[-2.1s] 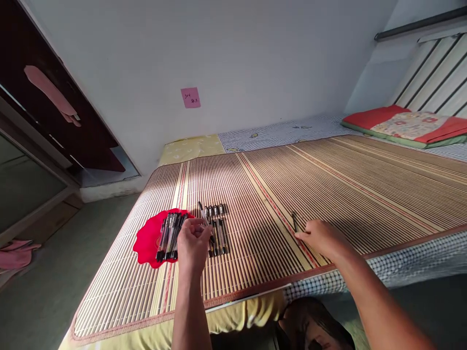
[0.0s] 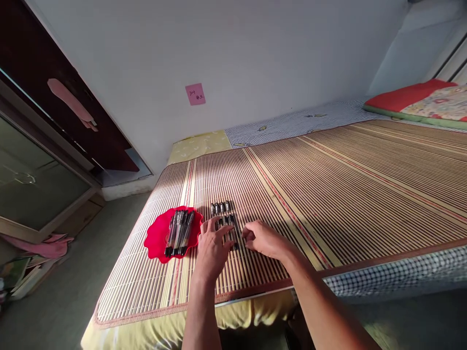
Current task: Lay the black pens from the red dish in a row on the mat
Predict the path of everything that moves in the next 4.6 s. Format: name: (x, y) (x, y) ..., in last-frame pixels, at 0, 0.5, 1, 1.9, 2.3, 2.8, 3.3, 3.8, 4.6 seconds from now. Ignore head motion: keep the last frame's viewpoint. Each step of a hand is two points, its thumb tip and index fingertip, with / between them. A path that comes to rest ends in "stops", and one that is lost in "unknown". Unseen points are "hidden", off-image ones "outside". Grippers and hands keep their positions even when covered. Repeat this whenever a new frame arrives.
black pen with clear barrel: hidden hidden hidden hidden hidden (168, 234) (173, 232) (206, 213) (241, 222)
left hand: (226, 240)/(233, 227) (226, 241)/(236, 229) (228, 240)/(236, 229) (229, 239)/(240, 229) (216, 231)/(222, 219) (106, 259)/(134, 266) (175, 236)/(174, 238) (202, 224)/(202, 229) (247, 222)/(241, 230)
right hand: (248, 245)/(244, 241) (244, 250)/(242, 242) (242, 248)/(241, 240) (242, 249)/(240, 240) (245, 248)/(242, 241) (274, 193)/(273, 211) (273, 192)/(273, 211) (261, 195)/(260, 207) (243, 207)/(246, 215)

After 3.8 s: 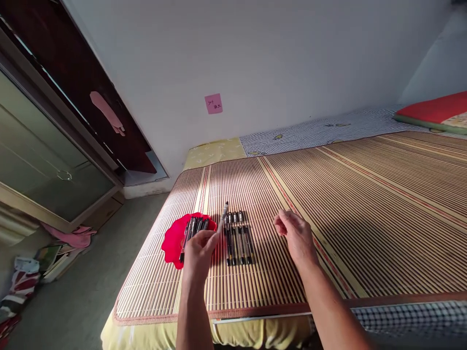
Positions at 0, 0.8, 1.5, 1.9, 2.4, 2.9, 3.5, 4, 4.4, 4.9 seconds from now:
black pen with clear barrel: (221, 223) (256, 235) (214, 232) (216, 233) (215, 234) (217, 234) (220, 234) (222, 234) (234, 234) (237, 235)
clear and black pen cap: hidden (265, 220) (268, 215) (248, 212) stops
left hand: (217, 233)/(216, 238) (262, 236)/(256, 243) (218, 226)/(218, 227) (220, 225)/(221, 228) (221, 224)/(223, 228) (222, 225)/(224, 230) (224, 225)/(225, 229) (226, 226)/(226, 231) (239, 230)/(235, 233) (240, 227)/(244, 237)
right hand: (278, 209)/(275, 221) (259, 221)/(261, 228) (265, 210)/(268, 216) (247, 209)/(252, 214) (255, 221)/(245, 205) (249, 225)/(242, 213) (249, 225)/(242, 211) (247, 215)/(242, 205) (235, 216)/(236, 222) (239, 214)/(240, 221)

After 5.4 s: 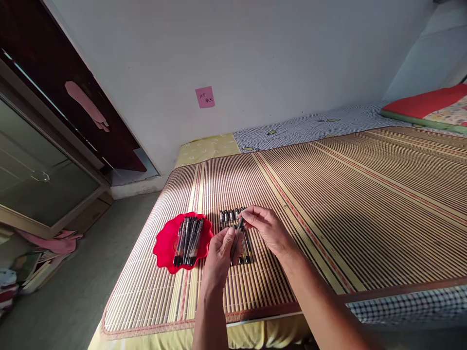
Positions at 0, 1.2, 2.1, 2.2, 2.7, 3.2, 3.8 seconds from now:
black pen with clear barrel: (236, 238) (240, 238) (244, 246) (244, 246) (240, 246) (221, 235) (227, 240)
thin pen refill: hidden hidden hidden hidden hidden (262, 215) (249, 223)
left hand: (241, 227)/(240, 240) (245, 231)/(240, 239) (249, 234)/(252, 248) (248, 234)/(251, 247) (244, 231)/(248, 244) (237, 234)/(234, 238) (243, 235)/(239, 243)
right hand: (239, 213)/(239, 219) (241, 218)/(236, 222) (253, 209)/(250, 213) (257, 205)/(253, 208) (243, 219)/(244, 217) (272, 198)/(274, 195) (256, 211)/(253, 209)

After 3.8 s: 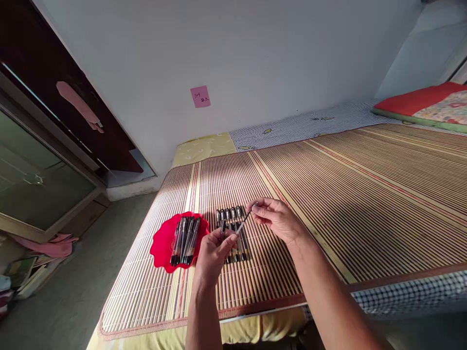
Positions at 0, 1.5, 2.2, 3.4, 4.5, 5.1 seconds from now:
black pen with clear barrel: (223, 238) (228, 237) (234, 236) (246, 243) stops
thin pen refill: (244, 222) (248, 220) (247, 220) (248, 234) (251, 236) (253, 235)
left hand: (239, 233)/(235, 241) (244, 230)/(241, 241) (234, 222)/(242, 223) (239, 242)/(247, 237) (244, 248)/(252, 241) (236, 237)/(243, 234)
right hand: (250, 209)/(248, 208) (253, 205)/(249, 208) (244, 207)/(245, 209) (246, 218)/(249, 221) (251, 232)/(249, 231) (254, 230)/(254, 233)

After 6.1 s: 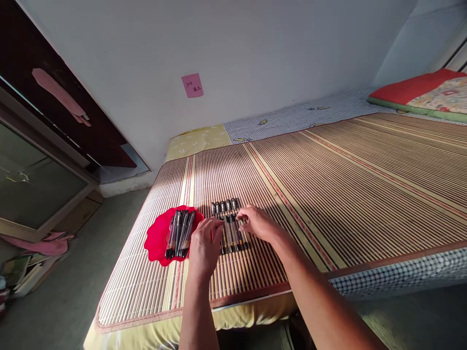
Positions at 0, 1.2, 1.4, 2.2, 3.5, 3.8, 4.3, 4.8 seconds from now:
black pen with clear barrel: (172, 234) (174, 227) (174, 227) (234, 220) (204, 225) stops
clear and black pen cap: hidden hidden hidden (236, 206) (248, 198) (241, 201) stops
left hand: (220, 226)/(226, 224) (186, 233)/(182, 234) (186, 234)/(185, 239) (239, 218)/(233, 223) (210, 217)/(208, 224) stops
right hand: (241, 228)/(237, 221) (246, 208)/(246, 211) (246, 207)/(246, 211) (233, 203)/(236, 206) (244, 197)/(248, 198) (239, 199)/(241, 202) (246, 210)/(239, 199) (244, 210)/(237, 198)

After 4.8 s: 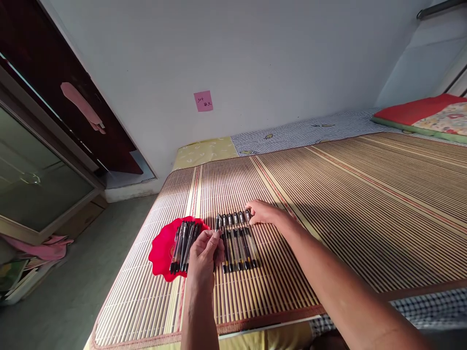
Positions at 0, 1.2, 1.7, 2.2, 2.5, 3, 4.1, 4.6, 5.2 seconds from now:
black pen with clear barrel: (217, 240) (227, 233) (237, 235) (243, 235) (248, 239) (249, 238) (246, 254) (235, 240) (246, 245)
thin pen refill: hidden hidden hidden hidden hidden hidden (282, 209) (253, 226) (252, 237)
left hand: (222, 230)/(219, 238) (234, 233)/(226, 235) (240, 233)/(240, 236) (249, 232)/(244, 238) (253, 234)/(248, 244) (255, 235)/(248, 244) (259, 248)/(254, 263) (251, 236)/(248, 245) (253, 232)/(260, 246)
right hand: (251, 224)/(244, 211) (236, 215)/(235, 219) (241, 216)/(245, 222) (244, 217)/(248, 224) (249, 219)/(248, 224) (251, 221)/(246, 223) (288, 196)/(288, 195) (260, 207)/(257, 207) (241, 223)/(247, 224)

